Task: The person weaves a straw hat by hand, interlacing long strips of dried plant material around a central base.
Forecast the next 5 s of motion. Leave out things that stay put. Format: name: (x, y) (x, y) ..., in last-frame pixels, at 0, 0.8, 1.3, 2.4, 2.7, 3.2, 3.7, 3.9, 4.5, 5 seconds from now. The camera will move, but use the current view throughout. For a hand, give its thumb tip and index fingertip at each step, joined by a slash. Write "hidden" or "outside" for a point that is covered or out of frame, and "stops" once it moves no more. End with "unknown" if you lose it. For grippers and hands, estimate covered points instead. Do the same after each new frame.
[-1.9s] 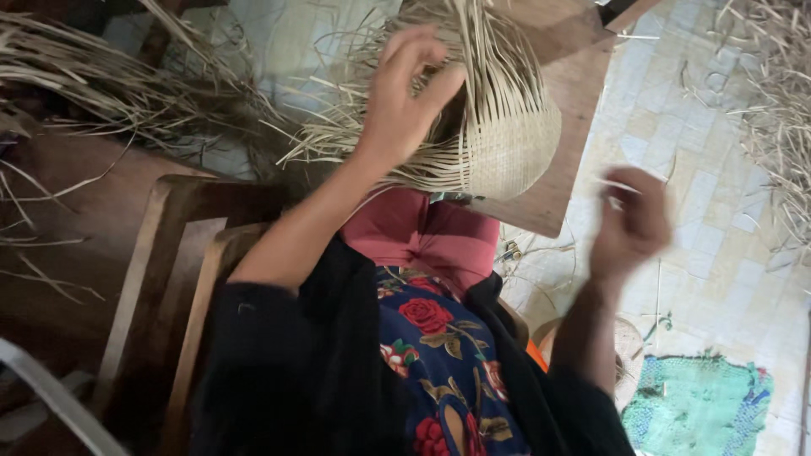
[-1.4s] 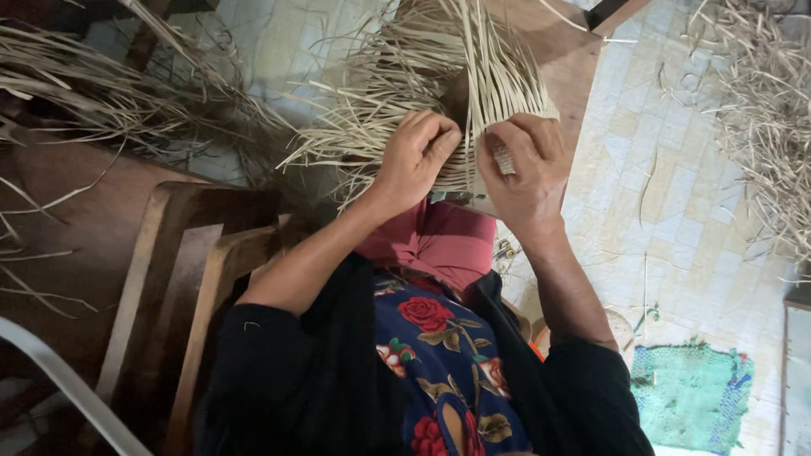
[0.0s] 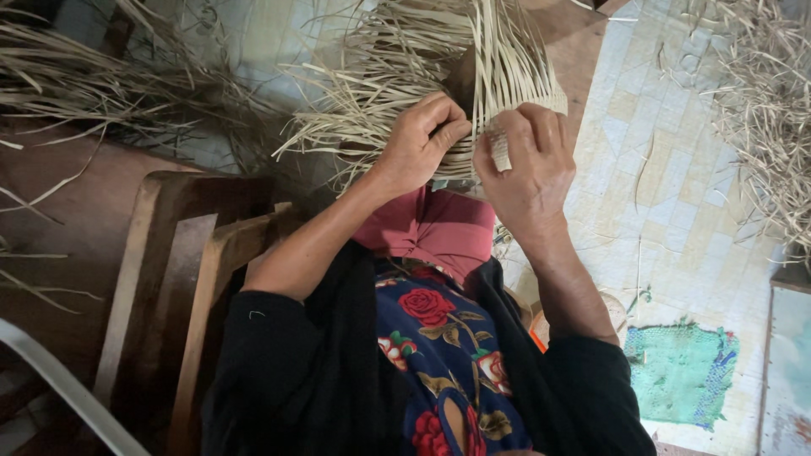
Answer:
partly woven straw hat: (471, 89) (475, 90) (476, 91) (488, 94) (478, 92) (477, 116) (486, 118) (487, 117) (496, 118) (498, 116)
left hand: (469, 124)/(461, 131) (470, 122)/(462, 131) (471, 121)/(463, 130) (491, 140)/(475, 106) (526, 167)/(521, 160) (514, 240)/(511, 237) (471, 285)/(482, 287) (491, 230)/(481, 222) (486, 137)/(477, 144) (492, 150)/(461, 170)
right hand: (488, 133)/(495, 116) (497, 134)/(496, 117) (486, 144)/(494, 115) (496, 143)/(503, 120) (503, 137)/(503, 127) (513, 142)/(516, 124) (522, 190)/(472, 207) (539, 187)/(470, 198) (544, 185)/(481, 196) (551, 185)/(483, 197)

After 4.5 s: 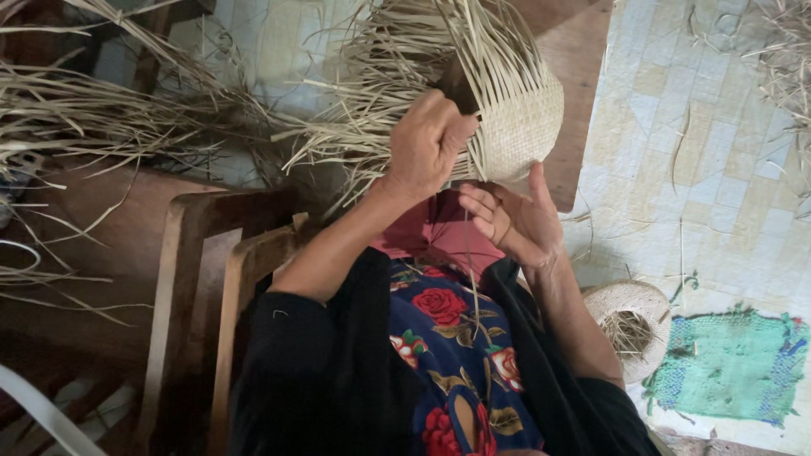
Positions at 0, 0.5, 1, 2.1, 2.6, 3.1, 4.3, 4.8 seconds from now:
partly woven straw hat: (482, 101) (482, 99) (483, 101) (458, 33) (480, 68) (472, 69) (490, 99) (474, 84)
left hand: (467, 122)/(463, 130) (471, 134)/(445, 158) (438, 191)/(455, 98) (414, 25)/(408, 39) (410, 73)/(409, 76) (416, 77)/(420, 67) (393, 41)/(395, 18) (421, 82)/(416, 84)
right hand: (544, 166)/(478, 183) (550, 165)/(479, 184) (547, 157)/(470, 173) (552, 1)/outside (526, 102)/(470, 93) (569, 93)/(530, 57) (580, 117)/(538, 86) (568, 96)/(528, 72)

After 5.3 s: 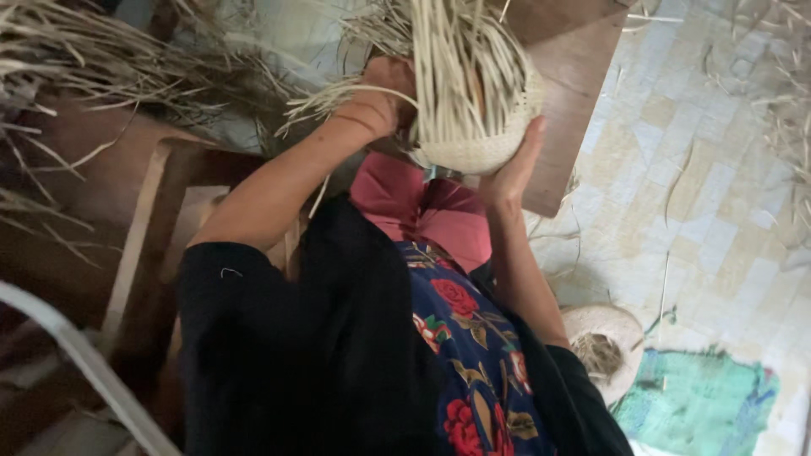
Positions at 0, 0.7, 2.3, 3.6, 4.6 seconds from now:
partly woven straw hat: (464, 91) (502, 100) (507, 90) (500, 69) (493, 56)
left hand: (416, 81)/(410, 98) (463, 87)/(467, 92) (413, 89)/(444, 65) (449, 123)/(431, 120) (451, 124)/(458, 120)
right hand: (546, 119)/(514, 87) (561, 124)/(538, 87) (552, 139)/(543, 144) (470, 110)/(498, 87) (444, 110)/(481, 108)

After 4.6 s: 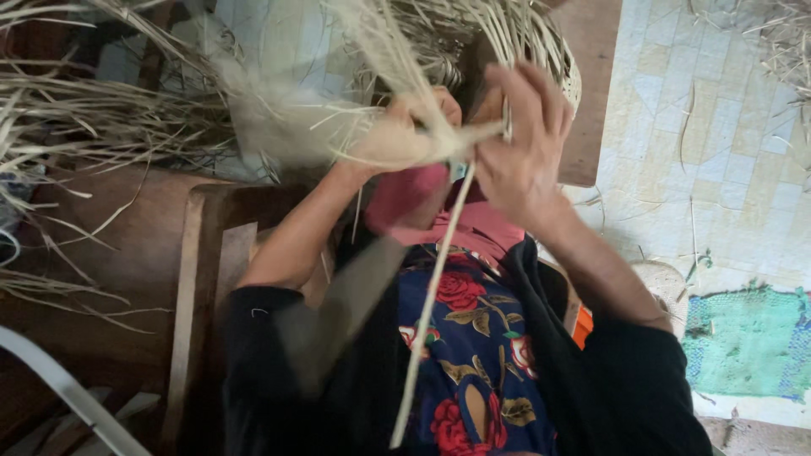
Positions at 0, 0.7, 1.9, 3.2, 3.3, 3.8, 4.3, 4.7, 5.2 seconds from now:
left hand: (454, 139)/(460, 134) (470, 148)/(457, 137) (470, 145)/(447, 134) (485, 132)/(427, 124) (488, 133)/(437, 119) (501, 139)/(478, 56) (495, 150)/(478, 72) (499, 117)/(497, 70) (506, 119)/(506, 80)
right hand: (450, 130)/(487, 121) (465, 148)/(469, 145) (470, 126)/(480, 122) (481, 119)/(491, 122) (491, 134)/(497, 137) (491, 136)/(510, 93) (482, 146)/(502, 152) (484, 117)/(497, 111) (488, 134)/(502, 118)

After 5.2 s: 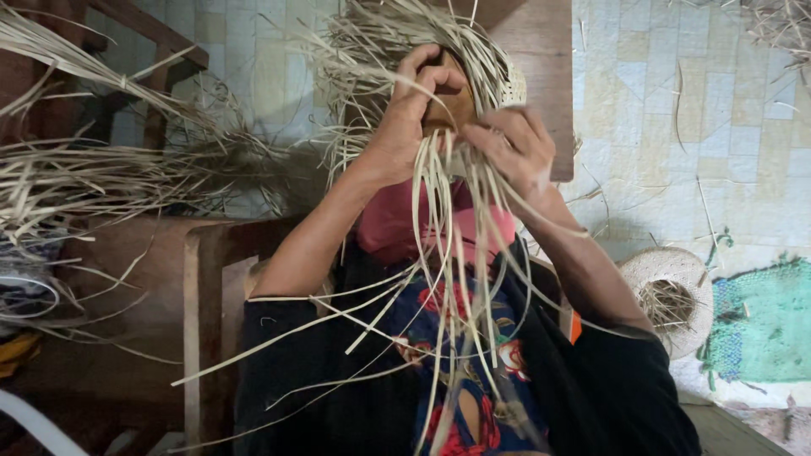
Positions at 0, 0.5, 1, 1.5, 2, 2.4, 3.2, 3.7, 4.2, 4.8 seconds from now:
left hand: (470, 128)/(464, 93) (445, 97)/(463, 96) (468, 103)/(462, 94) (467, 138)/(458, 75) (487, 130)/(476, 89) (471, 125)/(481, 89) (491, 117)/(474, 92) (495, 132)/(495, 111) (496, 119)/(491, 120) (497, 123)/(485, 115)
right hand: (456, 145)/(467, 127) (465, 159)/(474, 141) (470, 164)/(475, 150) (490, 125)/(491, 118) (505, 129)/(499, 120) (481, 131)/(480, 120) (477, 127)/(490, 111) (495, 145)/(500, 129) (501, 149)/(499, 152) (496, 117)/(499, 106)

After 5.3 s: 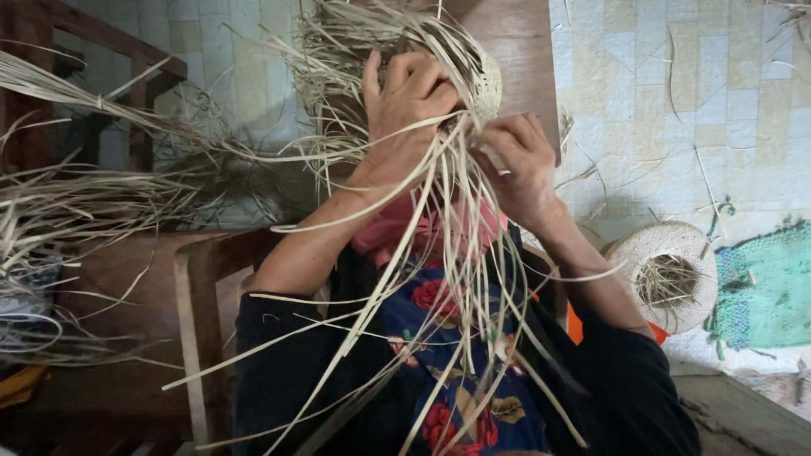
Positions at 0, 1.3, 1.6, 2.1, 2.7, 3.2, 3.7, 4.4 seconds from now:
partly woven straw hat: (423, 86) (418, 93) (412, 107) (408, 106) (407, 111) (403, 106) (399, 107) (420, 104)
left hand: (486, 120)/(457, 102) (289, 24)/(277, 8) (318, 64)/(297, 38) (446, 179)/(458, 157) (466, 195)/(468, 204) (434, 122)/(433, 137) (387, 153)/(369, 165) (395, 150)/(376, 160)
right hand: (467, 150)/(475, 136) (539, 187)/(549, 192) (563, 159)/(587, 135) (464, 153)/(456, 127) (377, 237)/(372, 213) (453, 153)/(498, 84) (443, 146)/(494, 85) (423, 218)/(424, 174)

